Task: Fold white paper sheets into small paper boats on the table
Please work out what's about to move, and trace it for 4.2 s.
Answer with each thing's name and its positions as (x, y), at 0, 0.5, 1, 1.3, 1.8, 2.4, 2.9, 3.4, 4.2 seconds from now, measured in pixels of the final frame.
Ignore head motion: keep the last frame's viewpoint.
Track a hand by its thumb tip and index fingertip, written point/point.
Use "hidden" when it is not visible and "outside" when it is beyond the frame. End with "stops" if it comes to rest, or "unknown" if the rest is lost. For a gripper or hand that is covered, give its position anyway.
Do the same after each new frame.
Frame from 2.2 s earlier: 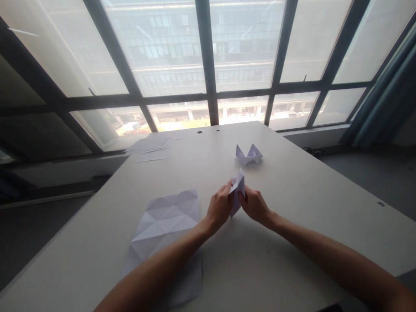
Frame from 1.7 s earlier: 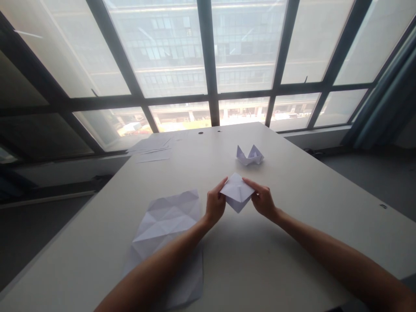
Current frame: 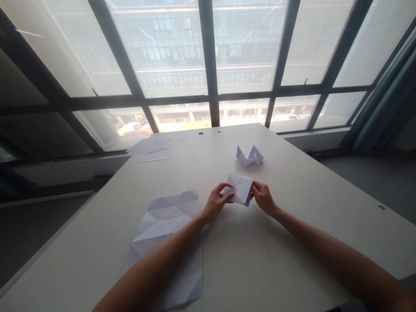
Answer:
left hand: (235, 193)/(232, 190) (235, 194)/(236, 190) (235, 196)/(237, 192) (237, 198)/(239, 198) (236, 198)/(238, 199) (239, 202)/(242, 201) (239, 202)/(242, 204) (237, 198)/(231, 180) (241, 204)/(244, 192)
right hand: (248, 184)/(246, 189) (243, 188)/(241, 187) (243, 189)/(239, 187) (244, 189)/(240, 187) (242, 193)/(240, 186) (242, 196)/(242, 184) (239, 200)/(241, 186) (240, 196)/(238, 193) (244, 192)/(240, 186)

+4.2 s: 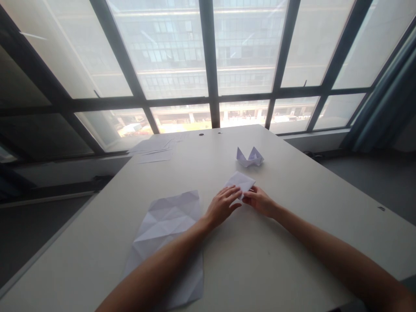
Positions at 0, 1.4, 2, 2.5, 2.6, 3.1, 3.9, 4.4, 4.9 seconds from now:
small folded white paper: (240, 186) (240, 198) (240, 202) (238, 206) (238, 207) (235, 209) (239, 212) stops
left hand: (241, 205)/(245, 192) (229, 188)/(235, 191) (235, 192)/(235, 197) (236, 193)/(235, 196) (236, 193)/(236, 195) (234, 191)/(235, 195) (241, 199)/(237, 203) stops
right hand: (244, 193)/(241, 187) (241, 195)/(238, 184) (243, 195)/(241, 197) (243, 197)/(241, 200) (243, 197)/(240, 199) (238, 201)/(233, 197) (239, 196)/(242, 201) stops

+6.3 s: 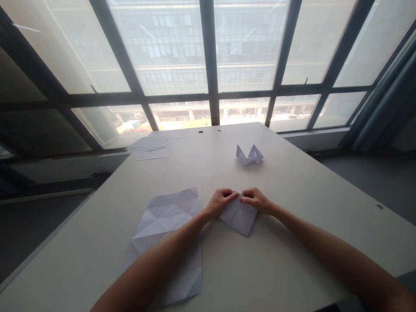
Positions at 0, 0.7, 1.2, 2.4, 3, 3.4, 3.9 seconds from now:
small folded white paper: (239, 214) (239, 212) (238, 199) (238, 194) (236, 199) stops
left hand: (239, 194)/(234, 201) (241, 198)/(237, 203) (236, 192)/(234, 196) (237, 203)/(241, 193) (237, 202)/(235, 187) stops
right hand: (240, 199)/(247, 203) (240, 197)/(246, 203) (243, 189)/(242, 194) (243, 194)/(237, 182) (239, 204)/(232, 189) (237, 203)/(235, 189) (240, 195)/(237, 183)

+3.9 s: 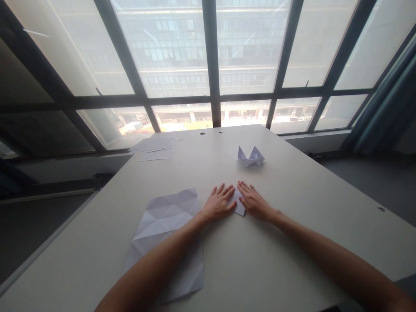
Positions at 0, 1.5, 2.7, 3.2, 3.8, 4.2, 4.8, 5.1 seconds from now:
left hand: (236, 203)/(236, 188) (239, 210)/(241, 194) (231, 195)/(231, 197) (230, 193)/(230, 190) (241, 207)/(242, 192) (242, 207)/(242, 190) (226, 196)/(225, 186) (231, 197)/(238, 190)
right hand: (240, 197)/(237, 185) (245, 197)/(239, 189) (245, 191)/(245, 197) (244, 190)/(244, 190) (246, 190)/(248, 190) (241, 198)/(236, 187) (240, 205)/(240, 188) (241, 202)/(239, 188)

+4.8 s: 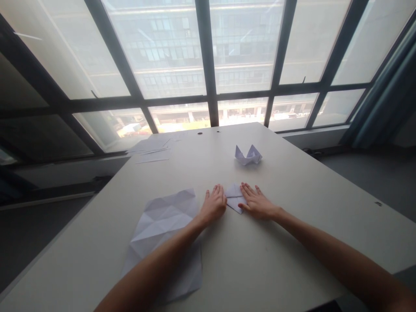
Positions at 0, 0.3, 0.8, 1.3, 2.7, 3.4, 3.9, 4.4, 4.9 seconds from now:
left hand: (225, 195)/(223, 186) (230, 196)/(236, 189) (237, 204)/(241, 193) (238, 204)/(242, 195) (232, 197)/(236, 198) (229, 194)/(233, 187) (234, 201)/(238, 191) (236, 202)/(234, 188) (232, 199)/(230, 185)
right hand: (238, 204)/(239, 187) (239, 201)/(238, 187) (247, 189)/(243, 184) (243, 192)/(243, 188) (246, 192)/(243, 194) (242, 190)/(239, 187) (238, 197)/(233, 187) (236, 203)/(238, 186) (237, 203)/(238, 187)

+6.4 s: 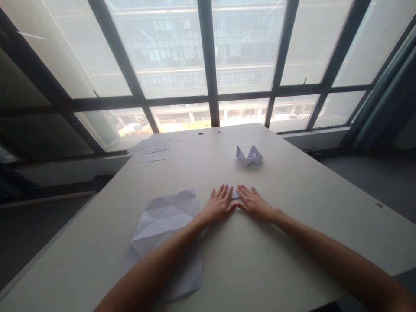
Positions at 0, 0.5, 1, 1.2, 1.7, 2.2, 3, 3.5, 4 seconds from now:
left hand: (237, 204)/(232, 189) (236, 203)/(233, 189) (235, 199)/(235, 192) (234, 198)/(235, 194) (230, 191)/(234, 186) (225, 187)/(229, 184) (238, 197)/(235, 199) (237, 196)/(233, 199) (241, 203)/(236, 203)

